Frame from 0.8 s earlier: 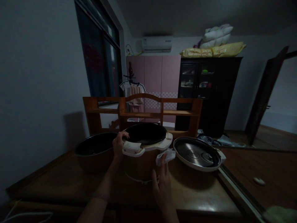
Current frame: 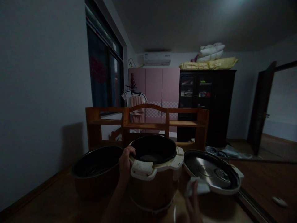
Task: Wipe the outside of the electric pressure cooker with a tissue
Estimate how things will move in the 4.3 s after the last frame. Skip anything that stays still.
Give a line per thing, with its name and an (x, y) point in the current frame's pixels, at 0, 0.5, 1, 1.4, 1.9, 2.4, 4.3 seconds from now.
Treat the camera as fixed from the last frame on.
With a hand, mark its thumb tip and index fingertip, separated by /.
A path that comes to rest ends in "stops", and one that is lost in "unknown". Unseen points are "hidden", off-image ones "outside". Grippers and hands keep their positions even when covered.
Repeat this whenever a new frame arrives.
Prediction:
white tissue: (197, 186) (180, 146) (179, 145) (183, 148) (189, 149) (180, 145) (185, 168)
right hand: (182, 184)/(183, 174) (183, 144)/(178, 151) (180, 147)/(182, 158) (187, 151)/(183, 155) (194, 146)/(188, 149) (185, 144)/(180, 148) (188, 172)/(182, 164)

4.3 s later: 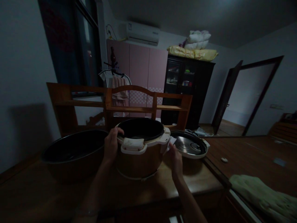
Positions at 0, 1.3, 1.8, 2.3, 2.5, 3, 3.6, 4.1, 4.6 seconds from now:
white tissue: (171, 143) (160, 152) (163, 160) (167, 154) (169, 151) (167, 160) (166, 160) (167, 156) (165, 165)
right hand: (174, 146)/(168, 140) (148, 167)/(156, 152) (152, 175)/(160, 160) (159, 162)/(163, 153) (161, 159)/(164, 152) (160, 164)/(163, 157) (156, 167)/(162, 157) (157, 164)/(164, 154) (153, 172)/(160, 161)

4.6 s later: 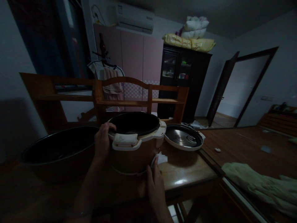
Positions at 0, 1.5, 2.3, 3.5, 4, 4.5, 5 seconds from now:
white tissue: (161, 159) (144, 155) (127, 179) (159, 160) (157, 164) (156, 165) (160, 155)
right hand: (149, 167)/(156, 156) (130, 175)/(138, 154) (132, 189)/(126, 184) (156, 169)/(154, 158) (156, 171)/(153, 162) (158, 170)/(154, 162) (150, 167)/(157, 153)

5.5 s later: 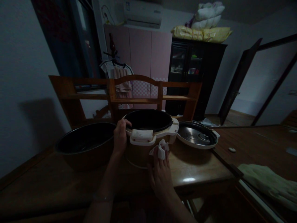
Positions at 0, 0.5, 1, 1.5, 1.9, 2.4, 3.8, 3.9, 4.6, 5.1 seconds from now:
white tissue: (161, 149) (141, 159) (146, 154) (137, 157) (141, 164) (168, 153) (177, 144) (178, 142) (176, 149) (176, 147)
right hand: (151, 165)/(155, 149) (139, 177)/(139, 169) (144, 169)/(142, 161) (138, 176)/(137, 165) (145, 181)/(141, 173) (161, 168)/(164, 152) (168, 150)/(171, 141) (167, 150)/(172, 139) (166, 156)/(168, 145) (165, 157)/(171, 144)

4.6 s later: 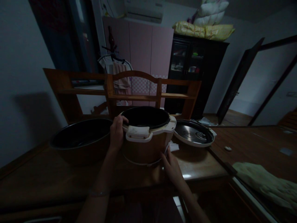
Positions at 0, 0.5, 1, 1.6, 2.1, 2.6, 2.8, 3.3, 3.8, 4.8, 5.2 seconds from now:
white tissue: (173, 147) (173, 144) (172, 146) (169, 150) (163, 153) (160, 153) (160, 150) (159, 146) (158, 147) (154, 151) (162, 142)
right hand: (162, 153)/(165, 143) (161, 154)/(167, 141) (162, 155)/(167, 143) (157, 166)/(165, 149) (152, 175)/(159, 154) (148, 173)/(156, 154) (148, 171)/(156, 151) (147, 165)/(155, 145) (146, 166)/(155, 147) (144, 173)/(150, 153) (149, 159)/(158, 140)

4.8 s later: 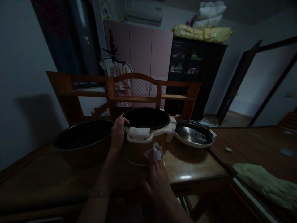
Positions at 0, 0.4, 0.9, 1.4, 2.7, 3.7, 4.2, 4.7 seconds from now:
white tissue: (155, 152) (162, 143) (159, 149) (147, 153) (151, 156) stops
right hand: (145, 174)/(151, 154) (150, 160)/(159, 141) (148, 167)/(156, 147) (142, 176)/(142, 156) (153, 168)/(146, 162) (155, 166)/(146, 161) stops

